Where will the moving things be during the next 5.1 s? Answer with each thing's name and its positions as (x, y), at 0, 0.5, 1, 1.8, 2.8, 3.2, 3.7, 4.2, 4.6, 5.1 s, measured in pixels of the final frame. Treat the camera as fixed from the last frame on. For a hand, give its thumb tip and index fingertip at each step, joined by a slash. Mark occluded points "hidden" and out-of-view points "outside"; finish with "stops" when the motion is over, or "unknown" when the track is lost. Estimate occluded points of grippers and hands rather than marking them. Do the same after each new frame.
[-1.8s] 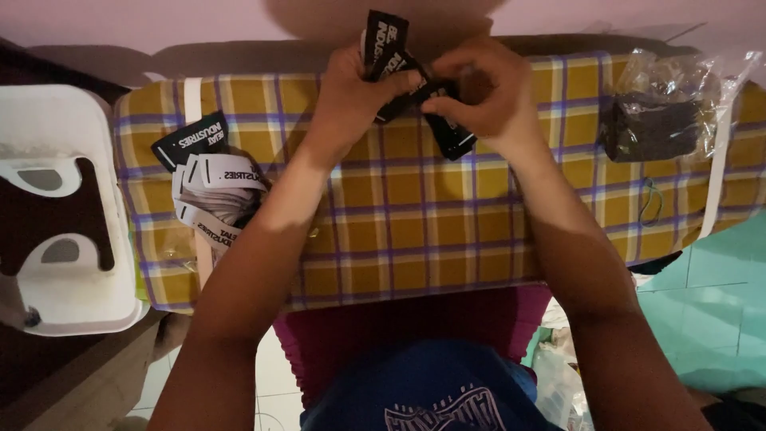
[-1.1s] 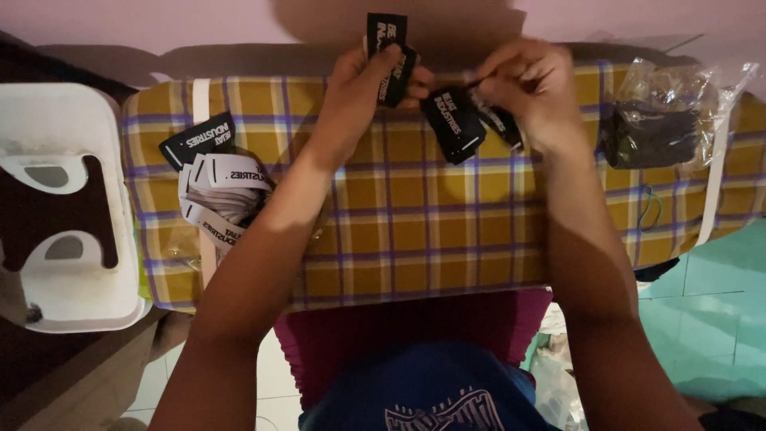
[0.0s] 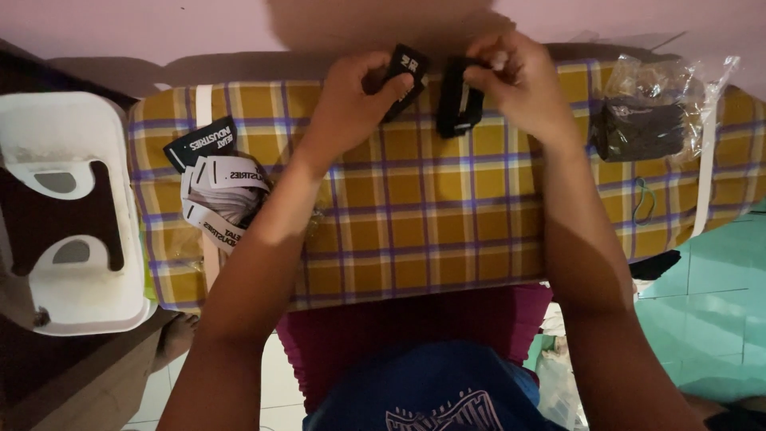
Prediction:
stack of black printed labels: (461, 96) (459, 74) (441, 69) (435, 80) (420, 64) (362, 60) (399, 89) (412, 85) stops
black printed label: (408, 67) (433, 180) stops
black printed label: (399, 93) (405, 201) stops
left hand: (410, 79)/(412, 88) (443, 123)/(405, 132) (434, 92)/(430, 41) (418, 94)/(428, 71) (432, 115)/(440, 94) (377, 52)/(388, 62) (420, 92)/(420, 101) (397, 76)/(408, 91) (404, 69)/(436, 88) (406, 68)/(436, 94)
right hand: (469, 70)/(472, 58) (471, 50)/(469, 43) (468, 49)/(468, 40) (439, 84)/(434, 59) (436, 86)/(424, 74) (419, 97)/(428, 88) (426, 90)/(425, 76) (445, 68)/(448, 68) (445, 67)/(446, 63) (442, 66)/(443, 59)

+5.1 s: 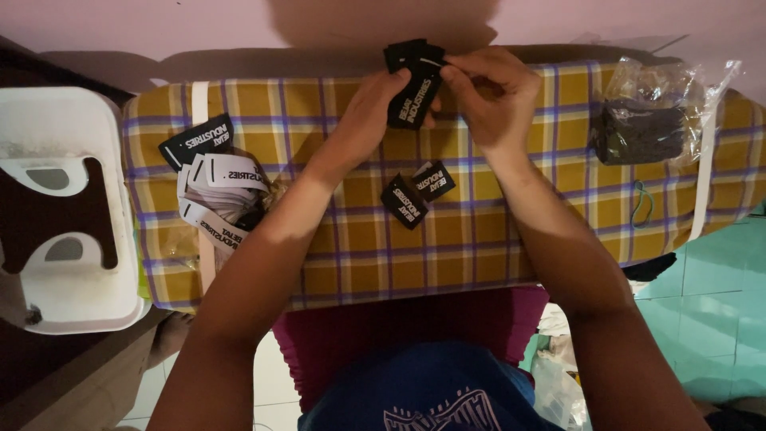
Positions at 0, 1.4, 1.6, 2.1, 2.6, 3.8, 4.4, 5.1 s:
stack of black printed labels: (414, 84) (417, 91) (418, 91) (414, 96) (414, 87) (424, 90) (430, 83) (420, 90)
left hand: (409, 69)/(439, 96) (411, 72)/(440, 107) (408, 74)/(443, 103) (419, 84)/(424, 109) (415, 79)/(425, 86) (419, 83)/(427, 102) (418, 80)/(433, 95) (437, 100)/(446, 98)
right hand: (445, 68)/(446, 60) (445, 76)/(448, 69) (446, 76)/(451, 63) (435, 93)/(435, 84) (445, 77)/(445, 67) (454, 80)/(450, 69) (469, 62)/(466, 61) (443, 82)/(441, 75)

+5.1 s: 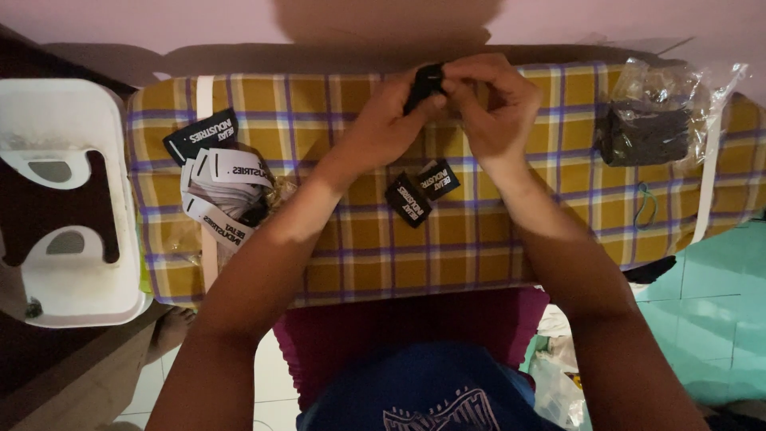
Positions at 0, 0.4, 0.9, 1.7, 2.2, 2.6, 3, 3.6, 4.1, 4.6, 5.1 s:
stack of black printed labels: (426, 87) (429, 88) (431, 78) (441, 82) (426, 85) (383, 76) (363, 63) (365, 69) (381, 76) (376, 65) (375, 65)
black printed label: (438, 180) (438, 180) (438, 180) (438, 180) (438, 180) (438, 180) (441, 183) (449, 183) (449, 146) (440, 69) (446, 58)
left hand: (444, 97)/(452, 95) (433, 99)/(449, 76) (414, 85)/(429, 63) (426, 84)/(440, 68) (453, 105)/(460, 58) (395, 44)/(406, 72) (369, 32)/(389, 43) (361, 28)/(386, 56) (373, 24)/(407, 71) (425, 73)/(391, 89) (423, 70)/(394, 85)
right hand: (449, 79)/(448, 72) (452, 79)/(449, 55) (457, 73)/(440, 46) (444, 91)/(443, 70) (436, 95)/(426, 103) (417, 111)/(414, 114) (429, 175)/(428, 160) (447, 183)/(444, 163) (443, 150)/(443, 143) (461, 69)/(459, 61) (471, 56)/(476, 50)

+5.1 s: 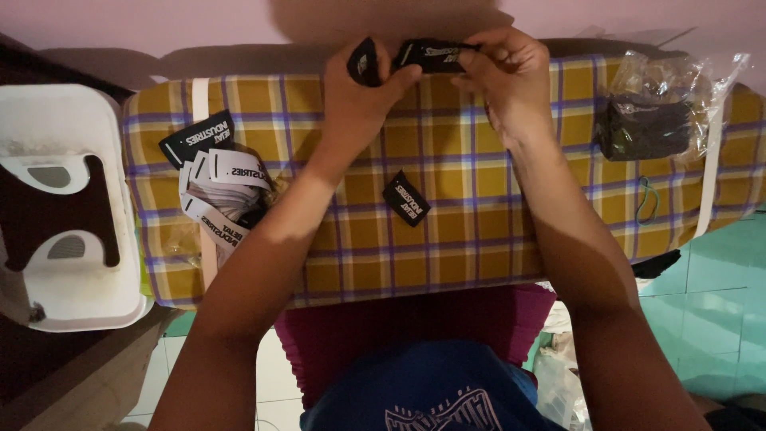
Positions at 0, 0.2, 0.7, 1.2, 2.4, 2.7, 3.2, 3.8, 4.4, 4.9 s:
stack of black printed labels: (365, 65) (354, 61) (367, 78) (402, 121) (403, 115) (407, 98) (372, 68) (385, 72) (385, 64) (398, 85)
black printed label: (436, 56) (433, 56) (454, 84) hidden hidden hidden hidden hidden hidden hidden
black printed label: (406, 199) (406, 199) (406, 199) (406, 199) (406, 199) (406, 199) (407, 197) (445, 115) (437, 75) (407, 179)
left hand: (414, 69)/(384, 84) (404, 56)/(374, 82) (377, 42)/(393, 57) (403, 72)/(438, 128) (404, 62)/(426, 123) (437, 103)/(427, 117) (377, 31)/(395, 67) (393, 52)/(415, 94) (429, 61)/(405, 83) (390, 43)/(410, 79)
right hand: (463, 53)/(468, 47) (459, 58)/(461, 44) (475, 62)/(476, 57) (415, 120)/(410, 114) (424, 86)/(420, 72) (436, 85)/(423, 74) (400, 205)/(414, 192) (430, 106)/(417, 104) (449, 62)/(452, 58) (405, 158)/(391, 148)

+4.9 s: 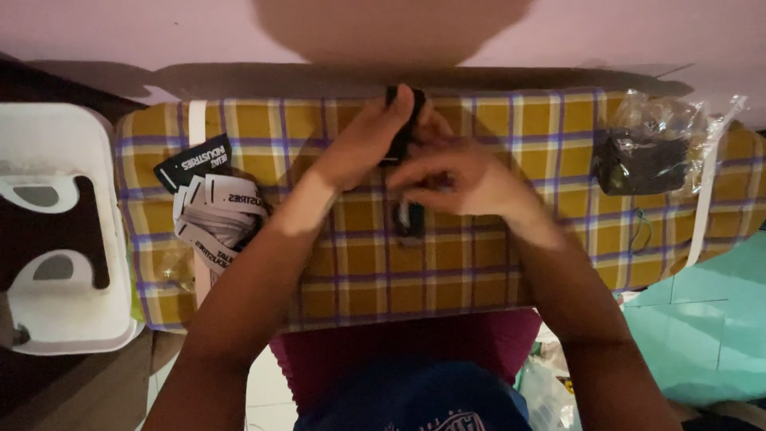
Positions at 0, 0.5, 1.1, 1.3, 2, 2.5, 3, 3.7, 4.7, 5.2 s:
stack of black printed labels: (402, 122) (408, 146) (411, 122) (416, 122) (414, 129) (417, 126) (431, 104) (430, 105) (429, 104) (441, 104)
left hand: (396, 82)/(415, 115) (413, 98)/(424, 133) (429, 121)/(432, 127) (445, 146)/(452, 115) (442, 142)/(446, 133) (432, 146)/(433, 71) (415, 109)/(429, 88) (419, 101)/(421, 81) (415, 99)/(420, 80) (424, 106)/(425, 79)
right hand: (406, 193)/(393, 184) (419, 135)/(414, 127) (443, 113)/(432, 104) (441, 110)/(434, 102) (430, 115)/(426, 106) (435, 121)/(421, 101) (459, 100)/(445, 85) (446, 102)/(442, 90) (449, 101)/(446, 69) (449, 97)/(456, 80)

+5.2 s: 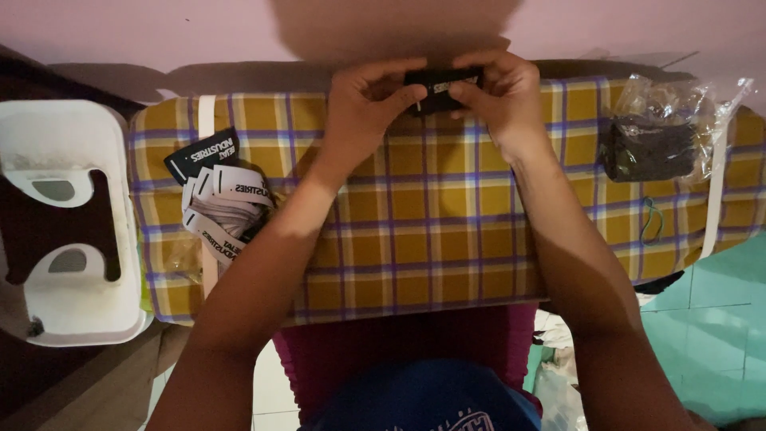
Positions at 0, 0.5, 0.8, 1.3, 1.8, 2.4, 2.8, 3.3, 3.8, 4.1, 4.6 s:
stack of black printed labels: (442, 91) (450, 89) (449, 93) (446, 100) (444, 102) (434, 66) (416, 66) (437, 95) (433, 70) (424, 68) (431, 71)
left hand: (424, 91)/(425, 65) (426, 93)/(429, 79) (438, 107)/(442, 81) (442, 120)/(432, 134) (425, 92)/(424, 102) (406, 78)/(411, 76) (392, 74)/(401, 80) (422, 89)/(428, 101) (407, 74)/(416, 85) (400, 73)/(410, 77) (412, 82)/(422, 73)
right hand: (450, 86)/(456, 68) (458, 76)/(463, 55) (460, 83)/(462, 57) (445, 80)/(444, 59) (468, 76)/(465, 47) (485, 77)/(519, 20) (419, 151)/(428, 58) (415, 154)/(430, 59) (452, 112)/(465, 21) (430, 152)/(433, 56) (467, 93)/(468, 31)

